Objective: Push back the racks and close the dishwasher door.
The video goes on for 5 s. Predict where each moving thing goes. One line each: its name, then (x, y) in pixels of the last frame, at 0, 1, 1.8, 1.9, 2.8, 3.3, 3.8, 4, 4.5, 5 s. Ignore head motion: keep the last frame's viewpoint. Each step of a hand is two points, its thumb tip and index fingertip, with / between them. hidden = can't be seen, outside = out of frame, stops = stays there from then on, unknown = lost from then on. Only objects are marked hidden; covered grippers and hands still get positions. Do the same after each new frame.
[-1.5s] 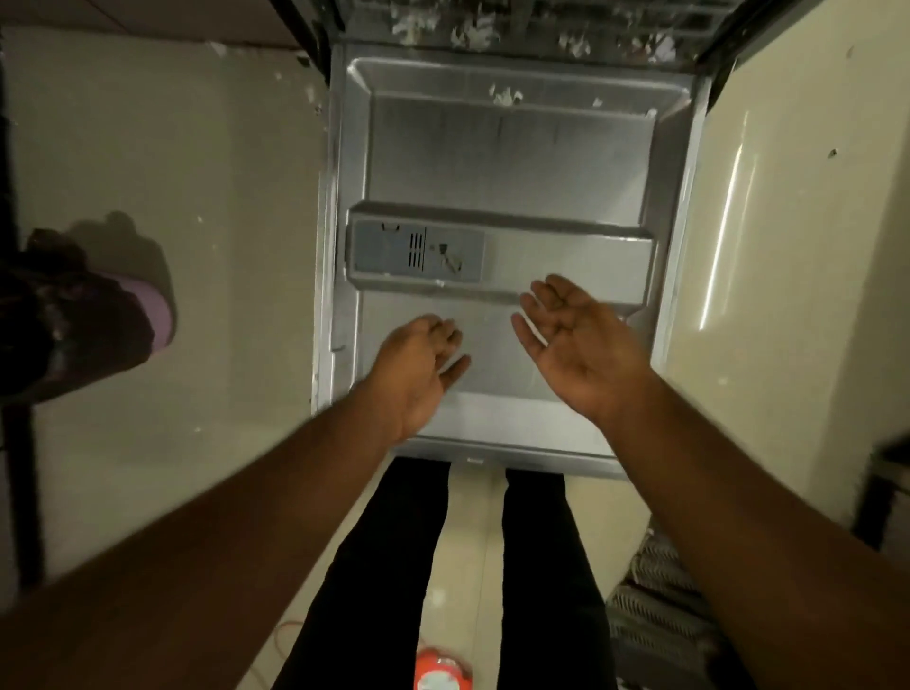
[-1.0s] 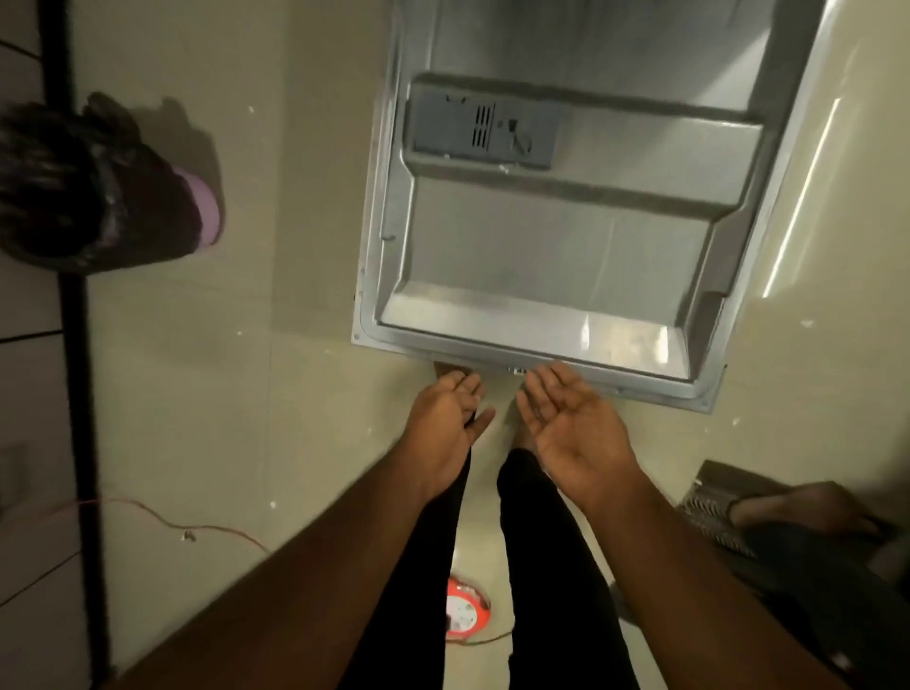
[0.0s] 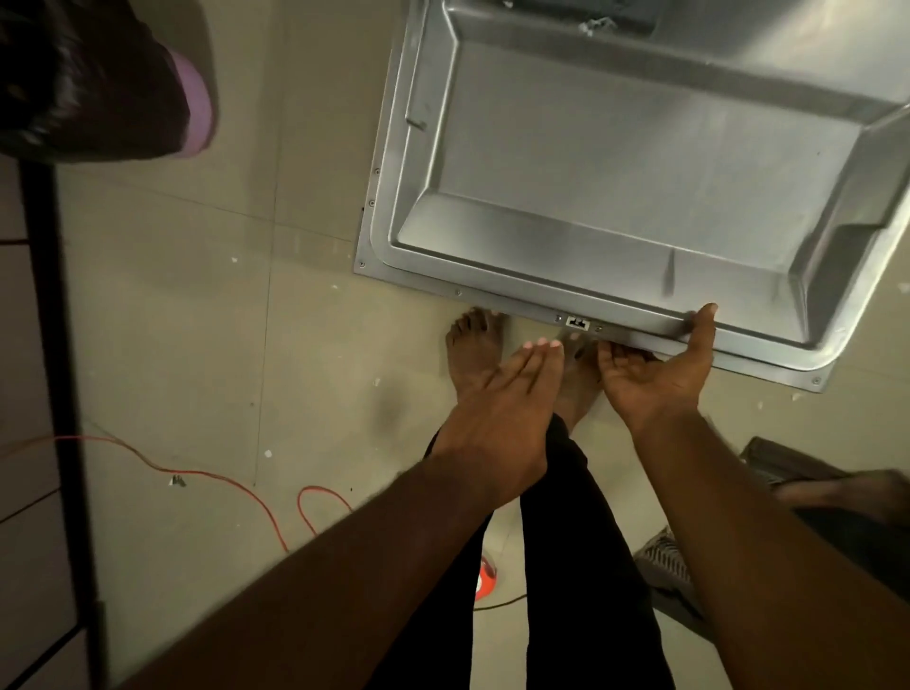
silver dishwasher door: (668, 85) hidden hidden hidden hidden hidden hidden hidden outside outside

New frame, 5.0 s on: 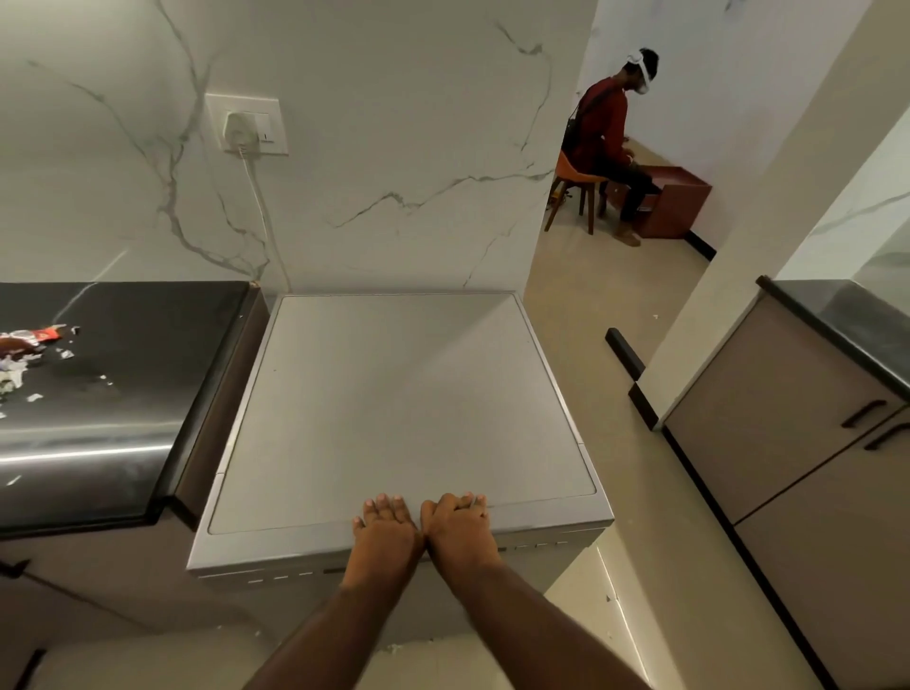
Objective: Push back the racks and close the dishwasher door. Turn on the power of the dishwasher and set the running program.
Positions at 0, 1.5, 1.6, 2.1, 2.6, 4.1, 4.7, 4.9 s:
left hand: (390, 522)/(385, 484) (243, 570)/(289, 486) (240, 572)/(289, 485) (243, 582)/(290, 491) (242, 578)/(289, 494) (304, 372)/(296, 358) (295, 217)/(295, 201) (292, 206)/(292, 200)
right hand: (451, 527)/(445, 500) (453, 529)/(444, 514) (452, 533)/(443, 517) (460, 529)/(448, 512) (455, 542)/(445, 519) (351, 427)/(347, 395) (356, 400)/(346, 390) (354, 421)/(348, 390)

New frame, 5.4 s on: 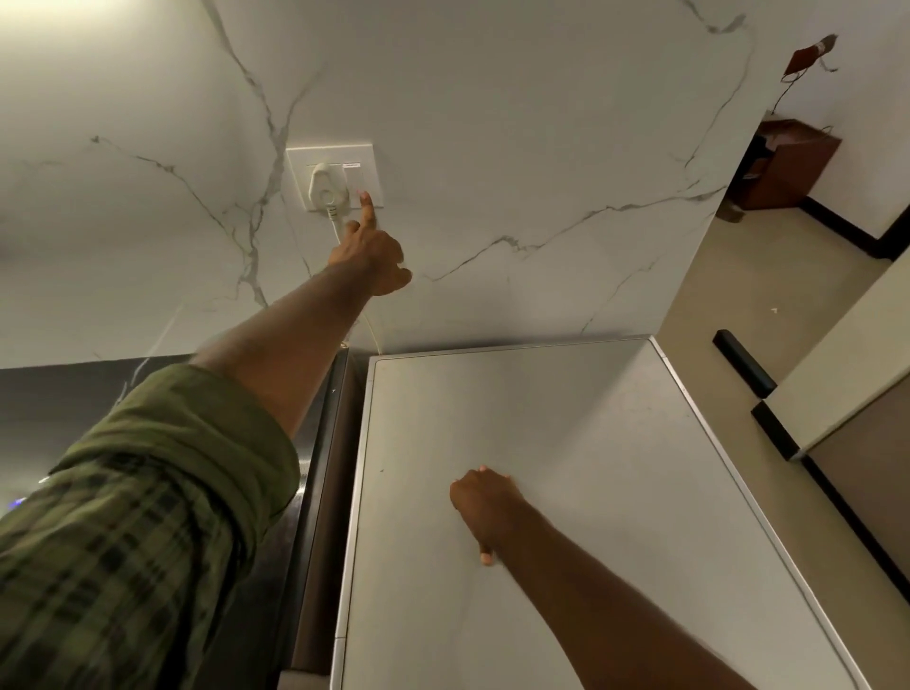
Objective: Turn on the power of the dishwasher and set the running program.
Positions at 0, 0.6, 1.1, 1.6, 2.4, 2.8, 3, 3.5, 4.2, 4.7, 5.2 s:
left hand: (410, 275)/(402, 266) (454, 612)/(431, 528) outside/(401, 638) outside/(403, 645) outside/(407, 654) outside/(431, 648) outside/(437, 627) outside/(438, 626) outside/(437, 629) outside/(439, 630) outside/(456, 665)
right hand: (488, 510)/(480, 513) (499, 562)/(476, 516) (488, 592)/(476, 536) (529, 677)/(515, 604) outside/(546, 645) stops

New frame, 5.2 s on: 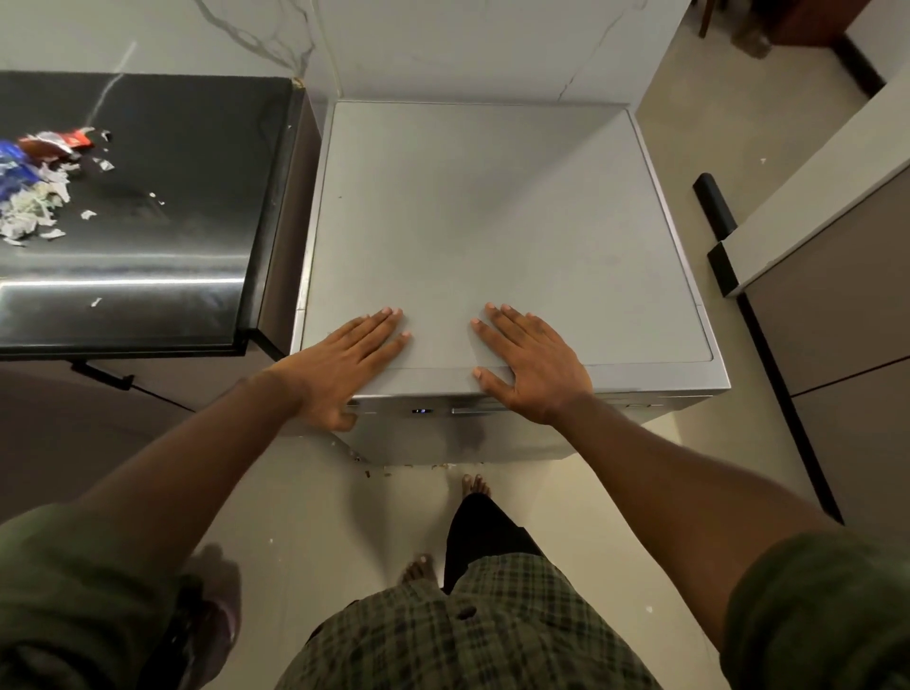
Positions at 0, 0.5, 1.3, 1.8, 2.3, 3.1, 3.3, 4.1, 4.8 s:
left hand: (358, 417)/(402, 326) (376, 412)/(405, 327) (400, 347)/(399, 296) (400, 323)/(379, 272) (401, 325)/(360, 263) (398, 326)/(374, 271) (399, 327)/(373, 272) (379, 313)/(369, 281) (158, 313)/(157, 271)
right hand: (480, 366)/(482, 315) (481, 365)/(482, 314) (480, 365)/(482, 316) (480, 364)/(489, 307) (479, 364)/(502, 297) (479, 366)/(491, 308) (482, 366)/(492, 309) (431, 329)/(446, 284) (223, 337)/(244, 285)

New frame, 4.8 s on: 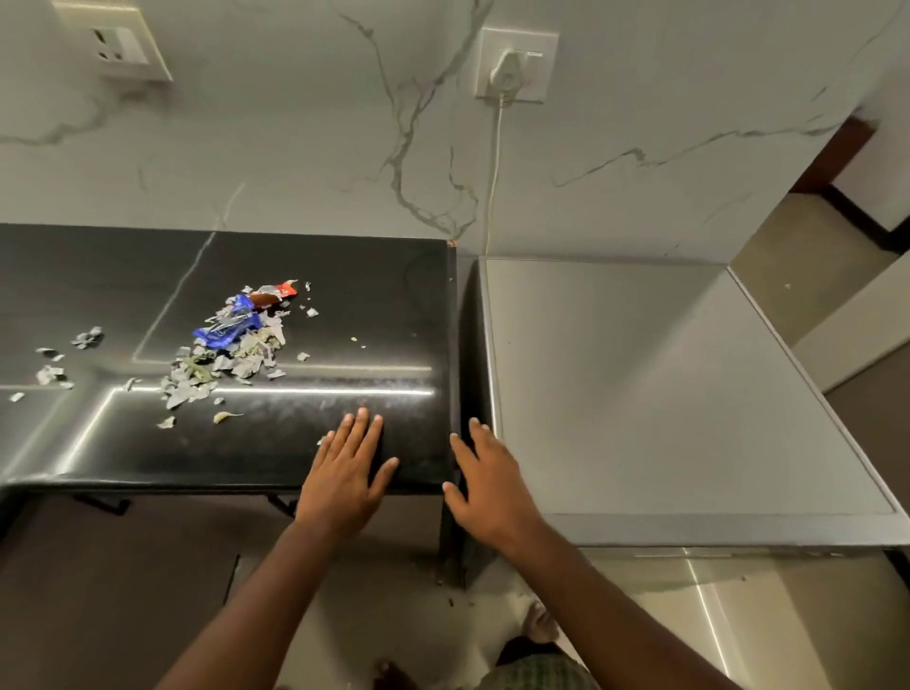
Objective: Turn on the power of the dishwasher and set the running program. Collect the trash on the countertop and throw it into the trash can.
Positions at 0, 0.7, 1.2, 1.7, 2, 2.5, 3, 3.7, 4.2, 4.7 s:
pile of paper scraps: (223, 363) (223, 363) (223, 363) (223, 363) (223, 363) (226, 371) (208, 379) (188, 393) (230, 370) (250, 371)
left hand: (392, 459)/(375, 414) (363, 419)/(369, 410) (211, 361)/(188, 339) (172, 344)/(168, 343) (175, 344)/(172, 339) (185, 343)/(204, 333) (162, 340)/(186, 336) (79, 360)/(153, 350) (178, 342)/(204, 338) (201, 351)/(236, 339)
right hand: (445, 481)/(456, 430) (406, 433)/(405, 427) (390, 450)/(408, 422) (322, 335)/(329, 361) (302, 337)/(299, 353) (221, 365)/(233, 330) (211, 351)/(218, 336) (170, 411)/(174, 388) (243, 357)/(262, 335) (257, 349)/(257, 332)

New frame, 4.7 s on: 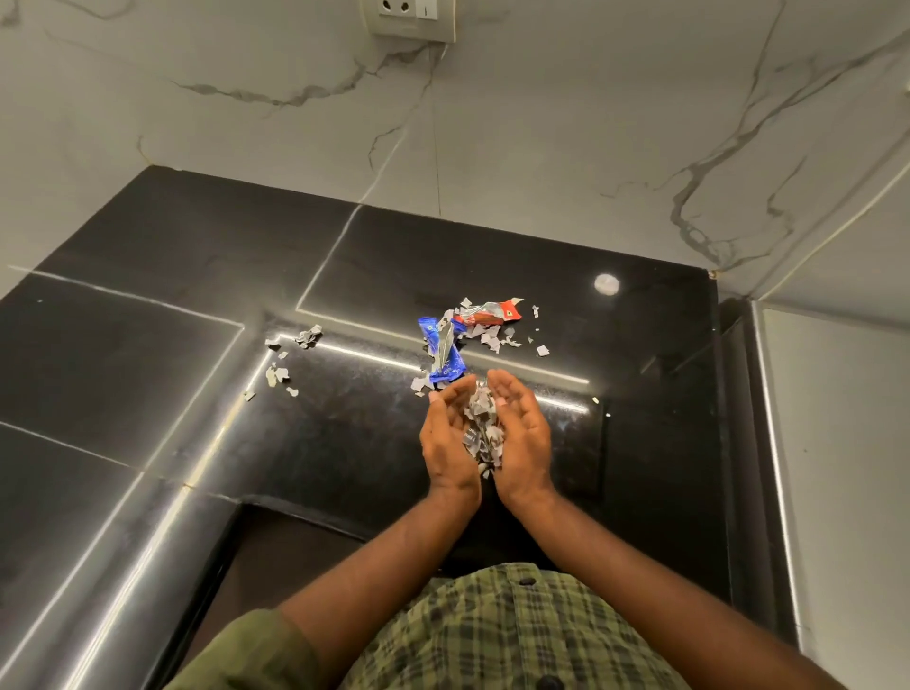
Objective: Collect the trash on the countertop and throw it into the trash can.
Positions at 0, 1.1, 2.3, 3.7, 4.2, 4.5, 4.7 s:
pile of paper scraps: (483, 427) (432, 482) outside outside outside hidden hidden
left hand: (440, 397)/(475, 386) (393, 485)/(436, 452) outside outside outside (304, 689)/(337, 617) (444, 544)/(465, 518)
right hand: (497, 404)/(496, 379) (444, 487)/(435, 451) outside outside outside (360, 649)/(332, 627) (473, 533)/(455, 511)

